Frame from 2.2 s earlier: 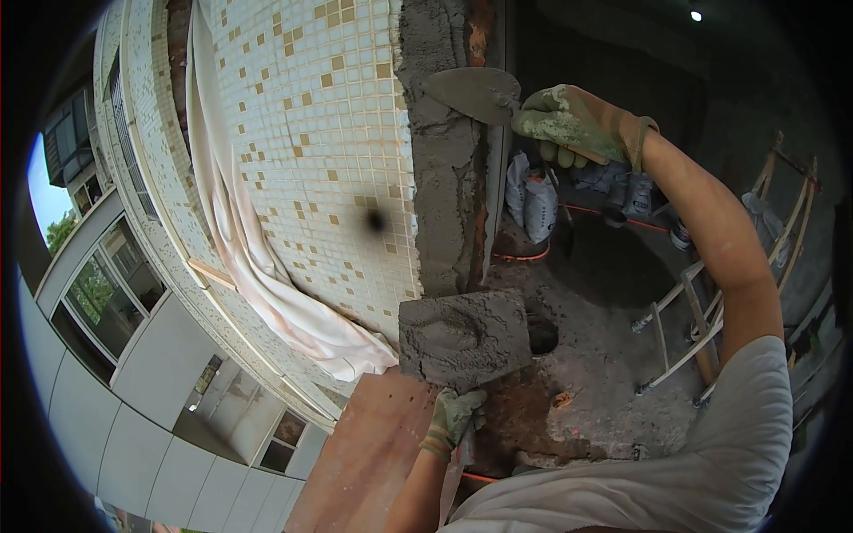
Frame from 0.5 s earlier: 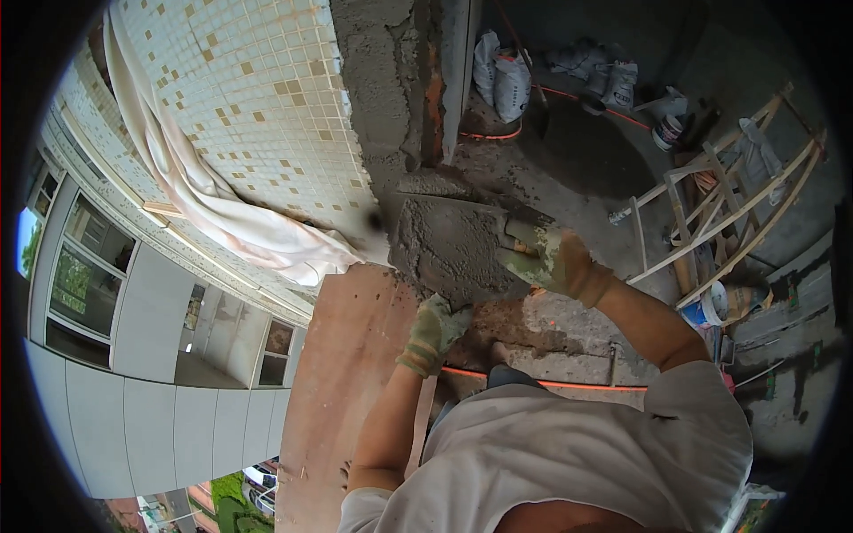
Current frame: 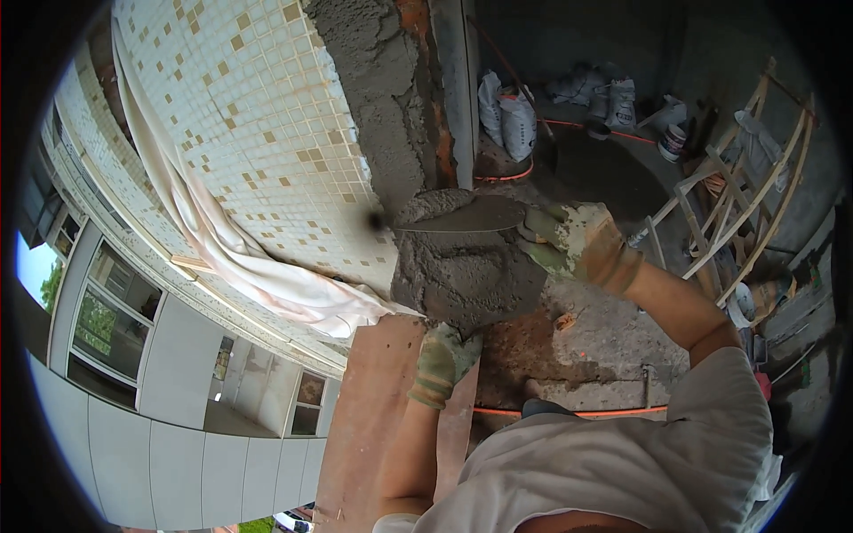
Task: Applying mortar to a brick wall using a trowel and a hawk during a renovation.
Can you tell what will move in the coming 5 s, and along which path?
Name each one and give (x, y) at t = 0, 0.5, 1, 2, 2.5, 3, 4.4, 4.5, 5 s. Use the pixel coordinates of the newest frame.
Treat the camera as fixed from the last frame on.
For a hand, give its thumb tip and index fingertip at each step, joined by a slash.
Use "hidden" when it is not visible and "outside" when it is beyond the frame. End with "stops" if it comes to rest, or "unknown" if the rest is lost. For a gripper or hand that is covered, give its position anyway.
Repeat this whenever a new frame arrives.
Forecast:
metal trowel: (480, 216) (419, 46) (423, 23) (408, 30) (445, 92) (433, 113) (482, 236) (485, 230) (534, 253)
square mortar hawk: (467, 273) (463, 278) (466, 278) (446, 270) (461, 267) (474, 260) (487, 274) (473, 272) (500, 275)
left hand: (480, 334)/(478, 324) (488, 338)/(489, 335) (490, 335)/(490, 336) (494, 313)/(490, 314) (511, 302)/(504, 301) (513, 305)/(511, 308) (505, 328)/(495, 314) (503, 320)/(497, 310) (517, 338)/(514, 333)
right hand: (544, 245)/(529, 224) (458, 96)/(450, 94) (470, 64)/(475, 66) (457, 47)/(453, 52) (489, 117)/(485, 114) (476, 155)/(461, 161) (526, 281)/(510, 262) (531, 278)/(521, 260) (568, 260)/(559, 245)

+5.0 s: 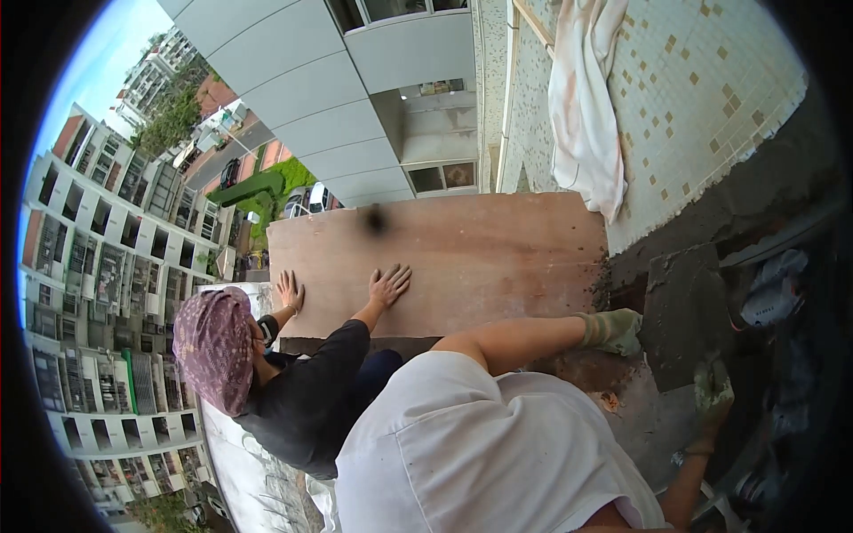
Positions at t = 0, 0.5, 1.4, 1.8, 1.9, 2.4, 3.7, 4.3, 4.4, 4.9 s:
metal trowel: (710, 340) (764, 291) (703, 323) (704, 314) (703, 304) (700, 292) (683, 299) stops
square mortar hawk: (684, 313) (656, 274) (639, 275) (643, 247) (637, 264) (634, 252) (616, 276) stops
left hand: (630, 349)/(632, 345) (628, 329)/(637, 321) (605, 331)/(614, 321) (617, 310)/(618, 310) (609, 321)/(616, 315) (604, 316)/(609, 310) (584, 328)/(584, 317) stops
right hand: (709, 375)/(719, 363) (746, 351)/(750, 331) (697, 372)/(697, 362) (698, 356)/(703, 342) (697, 348)/(699, 335) (694, 332)/(686, 327) (676, 350)/(672, 346) stops

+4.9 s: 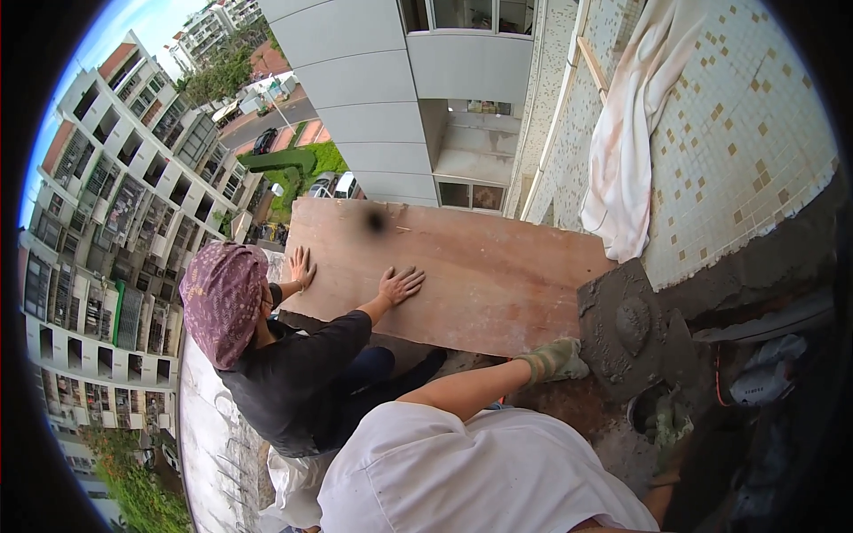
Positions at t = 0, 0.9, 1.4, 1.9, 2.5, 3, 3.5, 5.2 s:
metal trowel: (681, 354) (672, 350) (675, 354) (673, 357) (676, 363) (685, 374) (688, 376) (684, 365)
right hand: (664, 406)/(661, 404) (661, 403)/(655, 402) (662, 405)/(656, 406) (661, 408)/(656, 411) (659, 416)/(656, 412) (667, 418)/(661, 418) (668, 419)/(663, 422) (665, 419)/(677, 411)

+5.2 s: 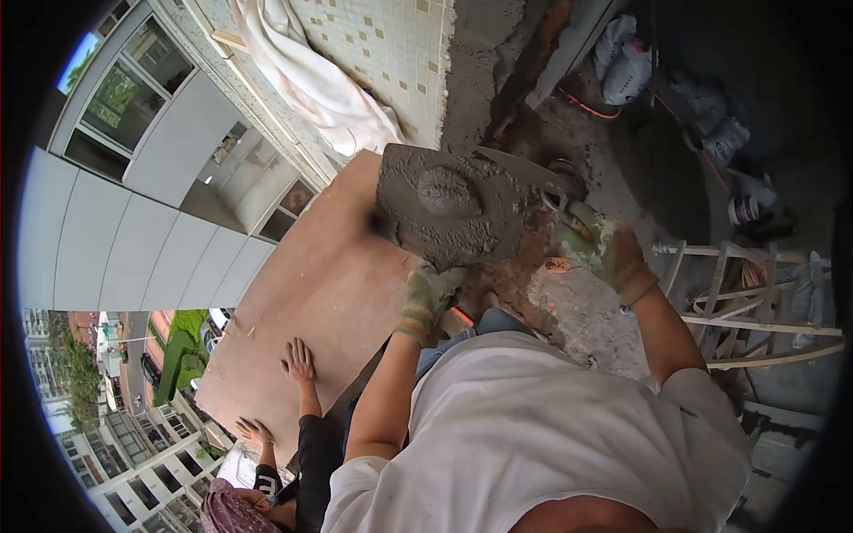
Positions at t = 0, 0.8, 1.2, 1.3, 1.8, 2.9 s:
metal trowel: (530, 175) (550, 173) (575, 99) (592, 39) hidden (590, 210)
square mortar hawk: (449, 207) (491, 150) (516, 165) (521, 168) (496, 146) (546, 212)
left hand: (464, 270)/(463, 262) (481, 230)/(475, 229) (488, 233)/(470, 220) (497, 236)/(491, 228) (494, 225)/(489, 225) (550, 259)/(544, 260)
right hand: (568, 235)/(573, 213) (597, 233)/(601, 198) (635, 177)/(637, 124) (660, 128)/(663, 77) unknown

